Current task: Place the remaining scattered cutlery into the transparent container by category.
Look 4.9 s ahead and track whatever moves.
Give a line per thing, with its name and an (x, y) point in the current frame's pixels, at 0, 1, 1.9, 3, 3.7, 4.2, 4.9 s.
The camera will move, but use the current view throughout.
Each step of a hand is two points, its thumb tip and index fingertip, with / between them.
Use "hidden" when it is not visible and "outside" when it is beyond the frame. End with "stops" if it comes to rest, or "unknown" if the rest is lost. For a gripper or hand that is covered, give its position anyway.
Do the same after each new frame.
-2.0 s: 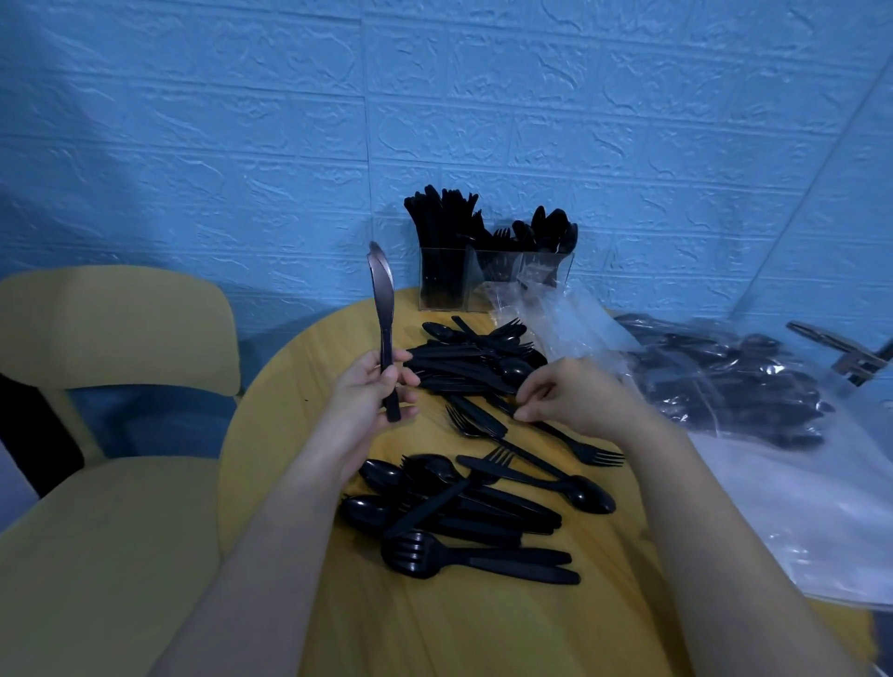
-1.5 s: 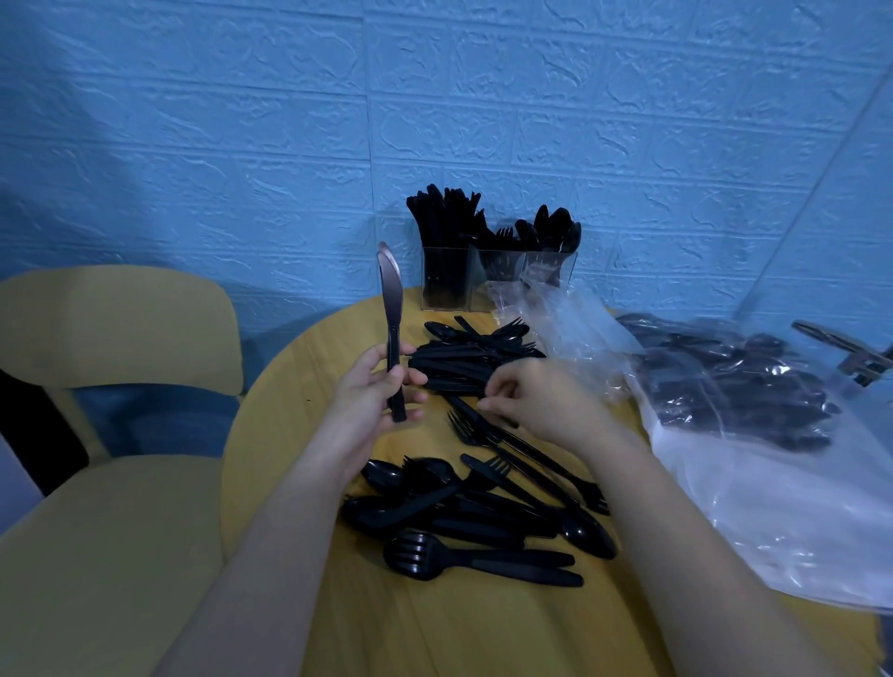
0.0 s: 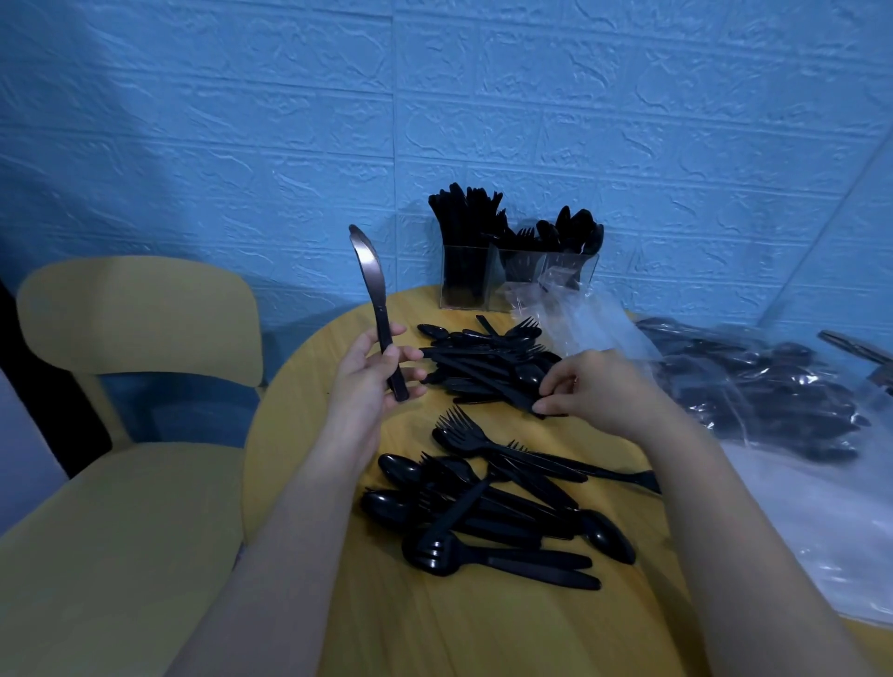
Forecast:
bunch of black plastic knives: (381, 313) (406, 315) (476, 337) (426, 321) (420, 319) stops
black plastic knife: (491, 384) (530, 324) (489, 325) hidden hidden hidden hidden
black plastic knife: hidden hidden hidden hidden hidden (520, 311) (516, 401)
black plastic spoon: hidden hidden hidden hidden hidden (535, 350) (535, 425)
left hand: (393, 346)/(408, 327) (411, 352)/(417, 324) (456, 372)/(480, 350) (415, 353)/(431, 334) (412, 352)/(422, 332) stops
right hand: (530, 405)/(538, 394) (587, 307)/(576, 301) (510, 279)/(517, 293) (497, 400)/(497, 377) (494, 371)/(487, 357) (523, 305)/(516, 310) (498, 406)/(508, 391)

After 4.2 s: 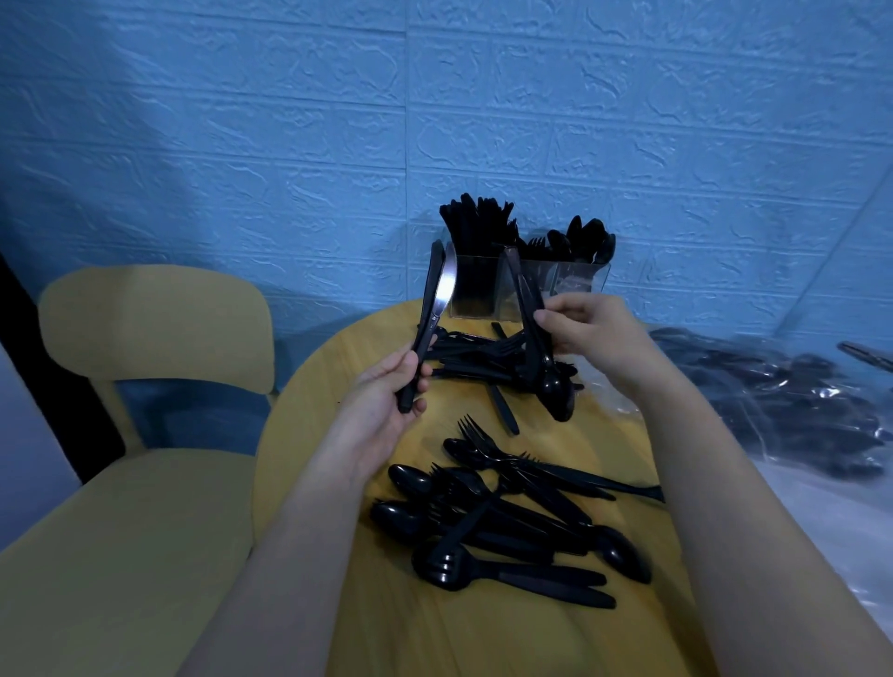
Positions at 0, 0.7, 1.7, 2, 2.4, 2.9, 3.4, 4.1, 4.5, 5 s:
bunch of black plastic knives: (428, 327) (429, 326) (423, 327) (426, 324) (429, 323) (426, 323) (426, 339) (383, 333) (387, 333) (395, 332)
black plastic knife: (532, 321) (527, 412) (555, 305) (501, 291) (461, 309) (429, 325) hidden hidden hidden hidden
black plastic spoon: (547, 360) (548, 436) (564, 475) stops
black plastic fork: hidden hidden hidden hidden hidden hidden hidden (477, 387) (484, 362) (527, 321)
left hand: (419, 359)/(427, 340) (419, 359)/(428, 339) (418, 358)/(437, 342) (424, 360)/(442, 342) (430, 359)/(442, 337) (432, 355)/(447, 334) (441, 367)/(452, 346) (403, 350)/(409, 330) (405, 351)/(410, 331) (411, 357)/(418, 336)
right hand: (534, 315)/(527, 320) (509, 417)/(519, 402) (540, 310)/(513, 296) (510, 310)/(505, 294) (463, 323)/(458, 292) (423, 334)/(432, 300) (437, 341)/(425, 315) (463, 391)/(467, 361) (480, 343)/(477, 338) (519, 296)/(528, 313)

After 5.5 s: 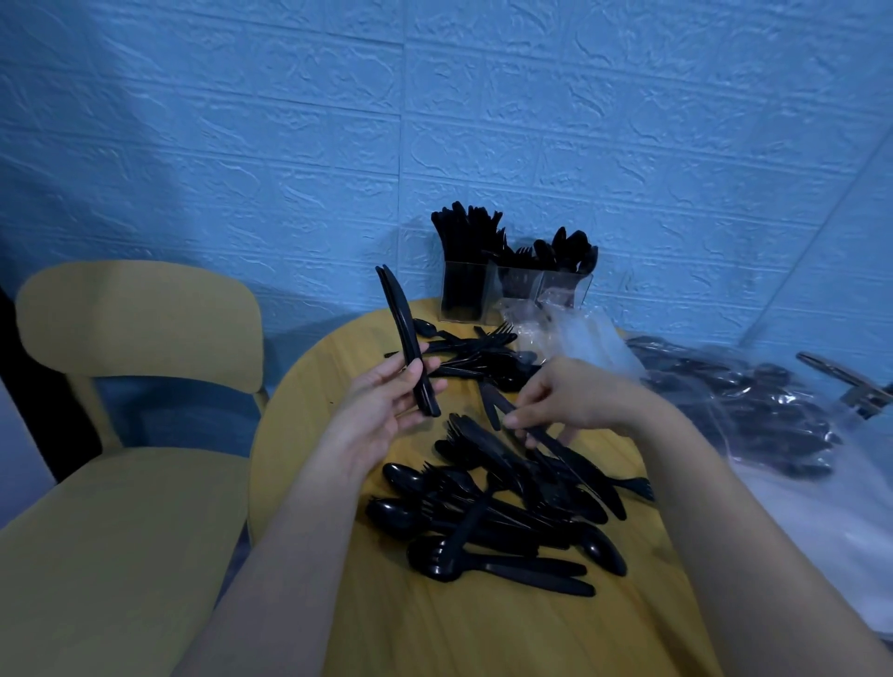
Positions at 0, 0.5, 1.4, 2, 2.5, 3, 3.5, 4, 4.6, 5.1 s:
bunch of black plastic knives: (409, 341) (430, 350) (440, 331) (457, 301) (494, 251) (490, 205) hidden hidden hidden hidden
black plastic knife: (558, 449) (475, 339) (464, 315) (461, 301) hidden hidden hidden hidden hidden hidden
bunch of black plastic knives: hidden hidden hidden hidden hidden hidden hidden (466, 374) (461, 382) (453, 390)
left hand: (423, 368)/(431, 346) (441, 374)/(453, 354) (450, 350)/(465, 337) (459, 326)/(476, 310) (484, 289)/(496, 268) (440, 279)/(459, 252) (446, 363)/(446, 349) (430, 365)/(452, 353) (424, 374)/(429, 371) (413, 399)/(422, 395)
right hand: (502, 421)/(516, 436) (485, 339)/(457, 317) (461, 340)/(460, 297) (457, 317)/(477, 255) (491, 220)/(500, 218) (479, 193)/(494, 190) (475, 309)/(498, 312) (504, 396)/(515, 408) (539, 426)/(554, 441) (537, 454)/(539, 454)

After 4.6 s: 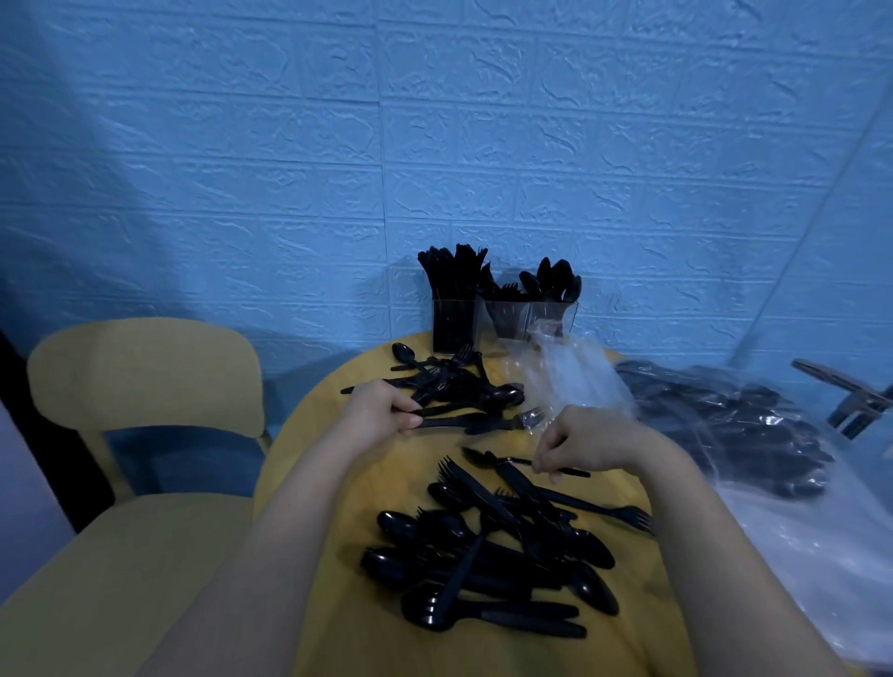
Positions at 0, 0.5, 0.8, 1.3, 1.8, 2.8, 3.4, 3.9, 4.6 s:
bunch of black plastic knives: (453, 422) (443, 434) (457, 433) (512, 426) (457, 435) (401, 408) (408, 405) (407, 401) (432, 406)
black plastic knife: hidden hidden hidden hidden hidden hidden (477, 399) (476, 377) (439, 389)
black plastic spoon: (460, 403) (443, 405) (447, 403) (466, 471) hidden hidden hidden hidden hidden
black plastic fork: hidden hidden hidden hidden hidden (545, 457) (518, 473) stops
left hand: (416, 416)/(422, 412) (405, 446)/(414, 441) (422, 452)/(430, 448) (420, 464)/(433, 461) (472, 434)/(483, 413) (412, 416)/(418, 395) (417, 411)/(423, 391) (414, 407)/(422, 386) (429, 408)/(445, 389)
right hand: (529, 465)/(544, 480) (527, 495)/(530, 494) (487, 435)/(476, 411) (534, 404)/(531, 409) (473, 368)/(483, 386) (521, 455)/(551, 463) (493, 417)/(482, 402) (494, 389)/(484, 379) (441, 338)/(437, 333)

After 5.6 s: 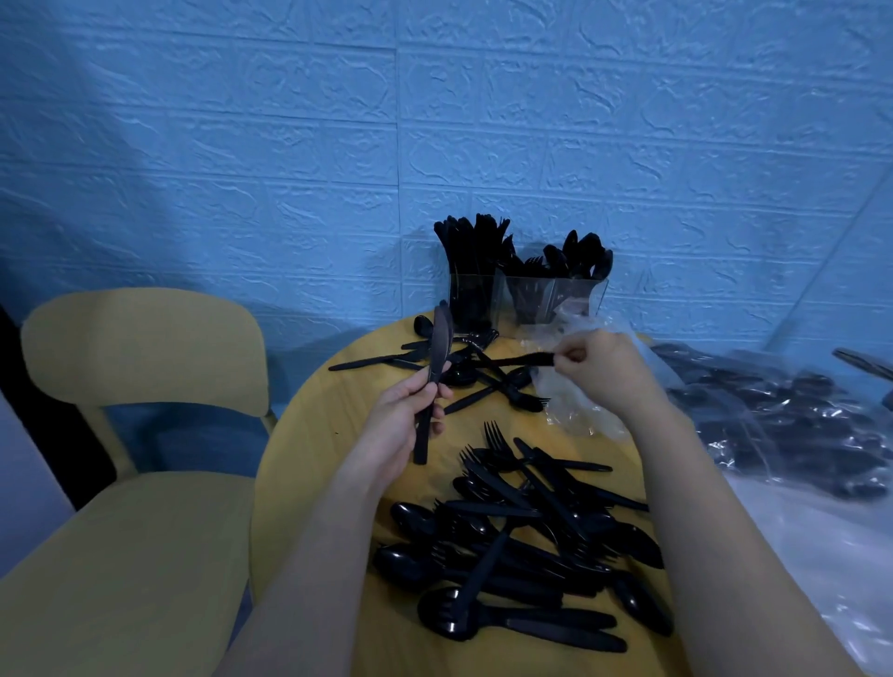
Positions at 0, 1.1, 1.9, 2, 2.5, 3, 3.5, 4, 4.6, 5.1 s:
bunch of black plastic knives: (433, 382) (439, 389) (356, 357) (356, 356) (377, 355) (383, 356) (380, 353) (361, 344) (389, 356) (389, 354)
black plastic knife: (513, 362) (446, 374) hidden hidden hidden hidden hidden hidden hidden hidden
black plastic spoon: (446, 349) (446, 349) (446, 349) (436, 350) (436, 352) (517, 381) (508, 427) stops
black plastic fork: hidden hidden hidden hidden hidden hidden (443, 396) (478, 349) (525, 460) hidden
left hand: (436, 388)/(453, 365) (440, 380)/(463, 370) (353, 354)/(372, 337) (353, 349)/(372, 332) (374, 351)/(393, 334) (384, 353)/(403, 336) (379, 349)/(399, 334) (360, 341)/(377, 321) (390, 352)/(406, 335) (389, 352)/(404, 335)
right hand: (559, 354)/(552, 359) (443, 321)/(467, 325) (451, 335)/(448, 335) (451, 346)/(447, 339) (478, 344)/(475, 339) (503, 370)/(506, 371) (432, 408)/(419, 393) (459, 332)/(465, 337) (497, 442)/(508, 438) (491, 385)/(482, 385)

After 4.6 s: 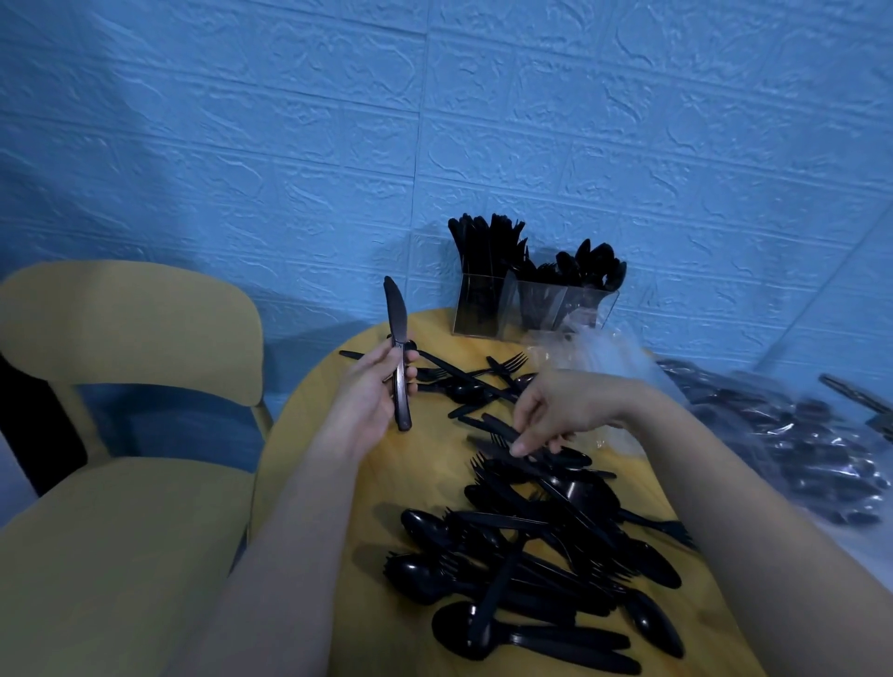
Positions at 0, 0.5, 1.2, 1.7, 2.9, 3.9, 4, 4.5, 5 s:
bunch of black plastic knives: (399, 355) (399, 352) (396, 351) (394, 351) (396, 356) (500, 234) (547, 205) (533, 206) (502, 233)
black plastic spoon: hidden (491, 393) (509, 356) (546, 351) (519, 418) stops
left hand: (400, 350)/(417, 333) (399, 350)/(415, 334) (398, 349)/(414, 332) (395, 349)/(410, 334) (396, 355)/(409, 338) (476, 246)/(492, 230) (458, 242)/(470, 232) (462, 283)/(485, 266) (448, 293)/(472, 270)
right hand: (510, 452)/(522, 447) (502, 392)/(492, 390) (497, 338)/(491, 334) (533, 322)/(525, 323) (506, 359)/(507, 372) (522, 203)/(520, 199) (562, 184)/(562, 181) (548, 174)/(547, 171) (496, 219)/(498, 221)

